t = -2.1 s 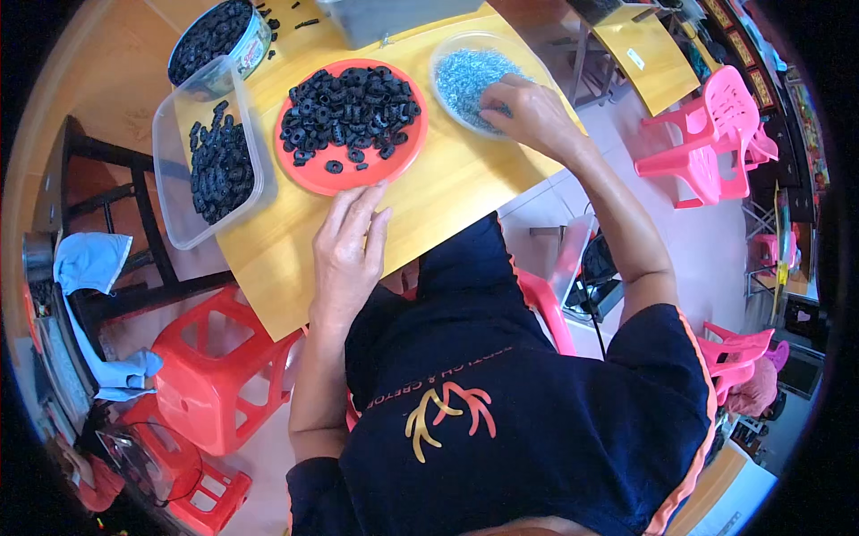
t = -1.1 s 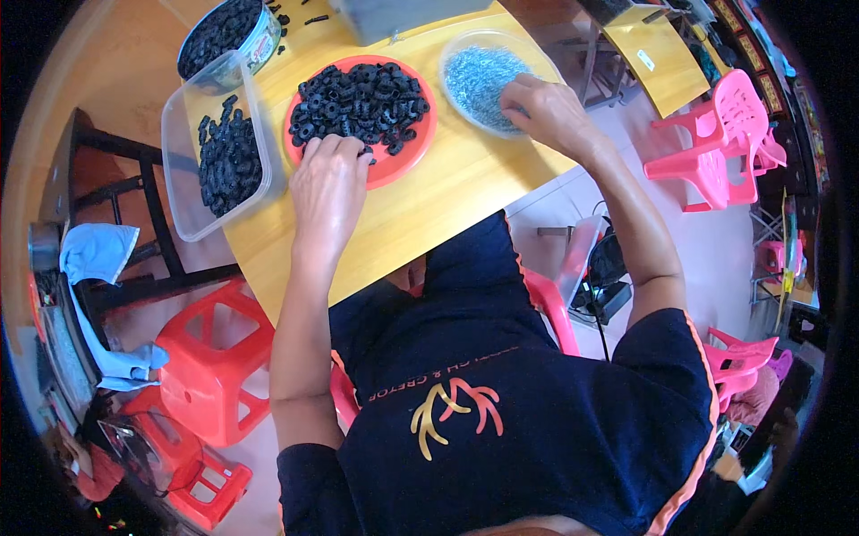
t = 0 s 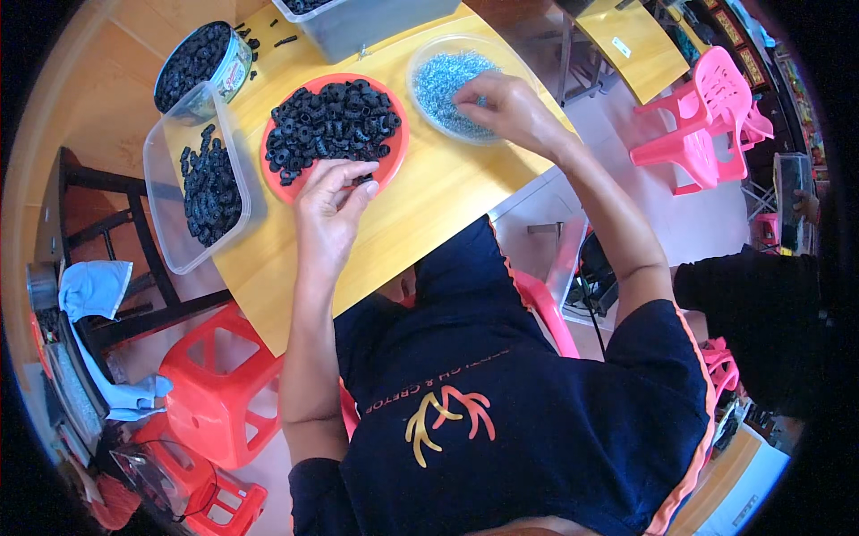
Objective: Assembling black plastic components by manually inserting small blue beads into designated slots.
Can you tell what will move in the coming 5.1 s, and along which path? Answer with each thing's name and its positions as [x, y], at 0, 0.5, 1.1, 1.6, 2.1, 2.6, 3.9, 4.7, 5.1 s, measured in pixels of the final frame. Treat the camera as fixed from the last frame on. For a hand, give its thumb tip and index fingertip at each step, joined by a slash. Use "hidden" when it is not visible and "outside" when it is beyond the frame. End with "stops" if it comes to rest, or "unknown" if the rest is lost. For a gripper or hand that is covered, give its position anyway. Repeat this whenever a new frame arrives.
black plastic ring: [362, 178] [373, 187] [378, 193] [393, 192] [393, 242] [344, 234] [336, 222] [363, 250] [375, 245]
small black plastic insert: [345, 182] [345, 182] [345, 182] [345, 182] [345, 182] [346, 181] [339, 217] [368, 245] [378, 243]
tiny blue bead: hidden hidden [452, 99] [406, 182] [393, 238] hidden hidden hidden hidden
left hand: [373, 186]/[371, 167] [381, 196]/[380, 179] [383, 202]/[380, 185] [396, 205]/[392, 191] [392, 252]/[391, 242] [346, 244]/[345, 234] [341, 231]/[340, 219] [367, 258]/[364, 248] [375, 255]/[375, 247]
right hand: [467, 108]/[462, 99] [460, 109]/[455, 100] [456, 106]/[455, 97] [418, 184]/[414, 177] [394, 245]/[395, 231] [357, 178]/[352, 170] [347, 214]/[343, 209] [378, 247]/[392, 239] [391, 245]/[399, 236]

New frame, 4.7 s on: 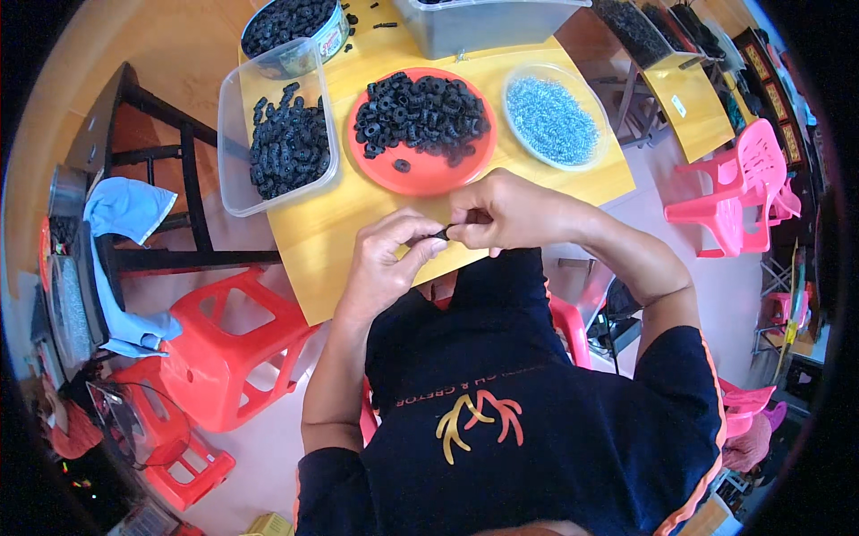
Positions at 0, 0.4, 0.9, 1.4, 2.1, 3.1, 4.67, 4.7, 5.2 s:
black plastic ring: [439, 234] [452, 232] [456, 224] [453, 224] [451, 220] hidden hidden hidden hidden
black plastic ring: [401, 165] [401, 165] [401, 165] [401, 165] [401, 165] [401, 165] [448, 207] [449, 206] [456, 209]
left hand: [440, 243]/[439, 233] [448, 242]/[449, 234] [449, 233]/[452, 228] [450, 232]/[448, 221] [452, 225]/[451, 203] [302, 145]/[279, 112] [443, 210]/[446, 200] [443, 210]/[446, 201] [451, 212]/[452, 202]
right hand: [457, 233]/[469, 230] [471, 234]/[477, 229] [477, 229]/[482, 220] [463, 222]/[468, 230] [466, 198]/[453, 220] [434, 170]/[430, 163] [556, 141]/[555, 132] [554, 142]/[553, 132] [560, 145]/[561, 136]

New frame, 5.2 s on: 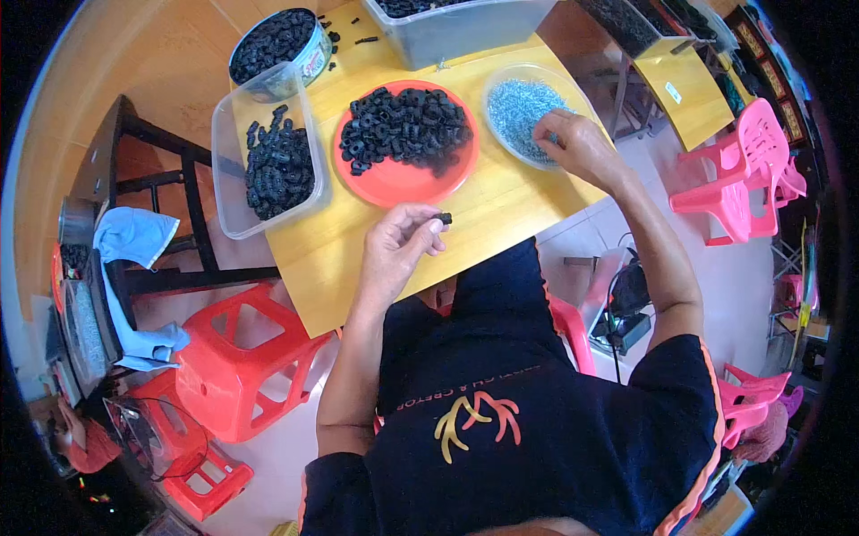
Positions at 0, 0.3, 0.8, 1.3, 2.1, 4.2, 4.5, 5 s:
black plastic ring: [443, 218] [437, 217] [439, 218] [449, 211] [457, 218] [406, 233] stops
tiny blue bead: hidden hidden [538, 131] [550, 115] [467, 214] hidden hidden hidden
left hand: [435, 223]/[437, 213] [429, 222]/[433, 213] [431, 221]/[435, 214] [441, 214]/[445, 206] [446, 222]/[453, 213] [398, 239]/[402, 229] stops
right hand: [544, 145]/[545, 135] [545, 138]/[538, 123] [546, 139]/[544, 130] [552, 126]/[549, 119] [478, 214]/[474, 209] [445, 163]/[440, 154] [442, 166]/[442, 158] [426, 179]/[429, 169]

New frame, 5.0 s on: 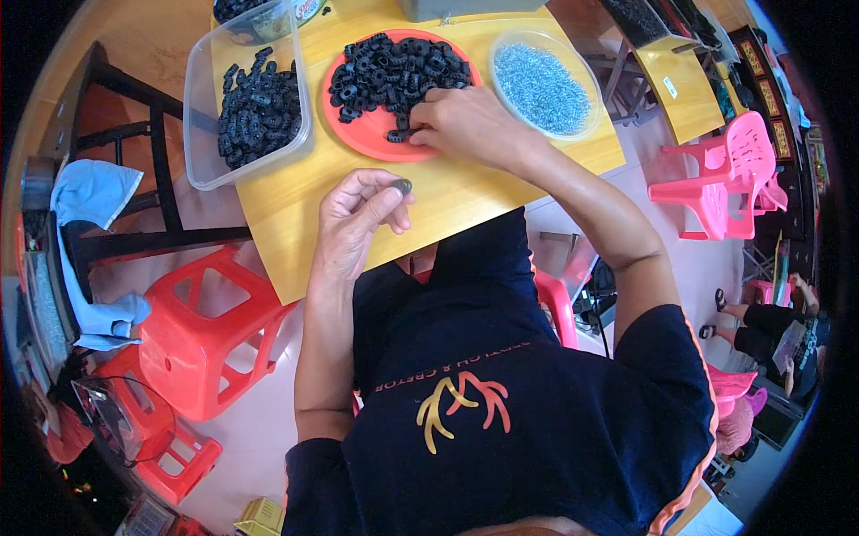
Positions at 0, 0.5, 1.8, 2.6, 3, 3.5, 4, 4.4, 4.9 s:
black plastic ring: [401, 186] [396, 173] [417, 163] [421, 166] [427, 171] [425, 161] [438, 156] [435, 156] [436, 167]
small black plastic insert: hidden [408, 128] [427, 158] [432, 161] [437, 169] [432, 160] hidden hidden hidden
left hand: [392, 193]/[398, 182] [385, 179]/[391, 167] [405, 169]/[412, 156] [417, 170]/[419, 159] [426, 174]/[427, 163] [423, 164]/[423, 154] [442, 165]/[432, 149] [436, 164]/[437, 140] [440, 175]/[438, 147]
right hand: [423, 134]/[426, 124] [427, 134]/[421, 127] [440, 157]/[424, 152] [442, 167]/[447, 167] [446, 173]/[451, 173] [439, 161]/[445, 166] [452, 136]/[434, 148] [456, 136]/[436, 150] [465, 147]/[436, 158]

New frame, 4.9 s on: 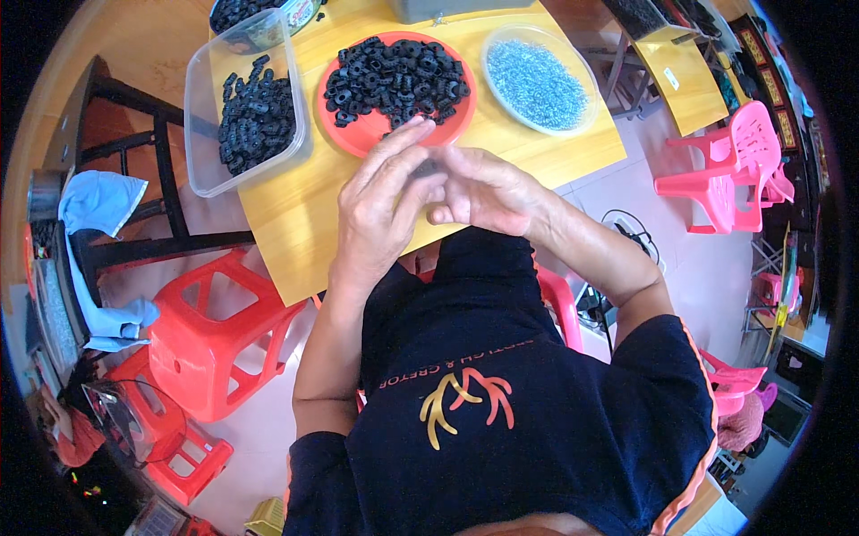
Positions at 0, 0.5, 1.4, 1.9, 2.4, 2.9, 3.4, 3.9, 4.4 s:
black plastic ring: [428, 167] [433, 185] hidden hidden hidden hidden hidden hidden hidden
black plastic ring: hidden hidden [399, 130] [398, 130] [421, 134] [429, 144] [434, 151] [426, 153] [425, 153]
left hand: [434, 175]/[430, 148] [443, 188]/[443, 159] [391, 144]/[393, 131] [395, 136]/[389, 127] [422, 143]/[421, 127] [430, 152]/[431, 136] [435, 159]/[437, 140] [428, 162]/[427, 144] [426, 161]/[427, 142]
right hand: [456, 146]/[428, 159] [448, 164]/[415, 180] [520, 87]/[525, 79] [515, 87]/[514, 78] [532, 70]/[523, 64] [535, 98]/[532, 91] [521, 109]/[521, 98] [537, 112]/[533, 103] [531, 107]/[528, 95]

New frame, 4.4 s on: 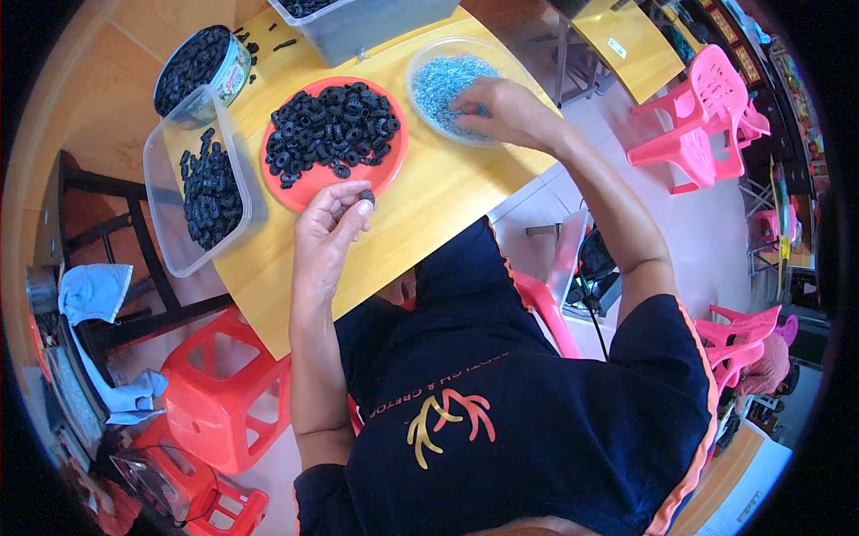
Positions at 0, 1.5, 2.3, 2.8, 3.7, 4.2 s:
black plastic ring: [366, 197] [409, 175] [371, 169] [383, 202] [348, 250] [339, 247]
tiny blue bead: hidden [459, 119] [391, 172] hidden hidden hidden
left hand: [368, 204]/[366, 185] [403, 179]/[407, 163] [354, 176]/[368, 162] [375, 208]/[375, 185] [342, 258]/[344, 243] [333, 255]/[333, 239]
right hand: [466, 121]/[462, 110] [467, 116]/[447, 102] [408, 169]/[390, 131] [414, 204]/[387, 172] [380, 161]/[384, 150] [364, 166]/[365, 157]

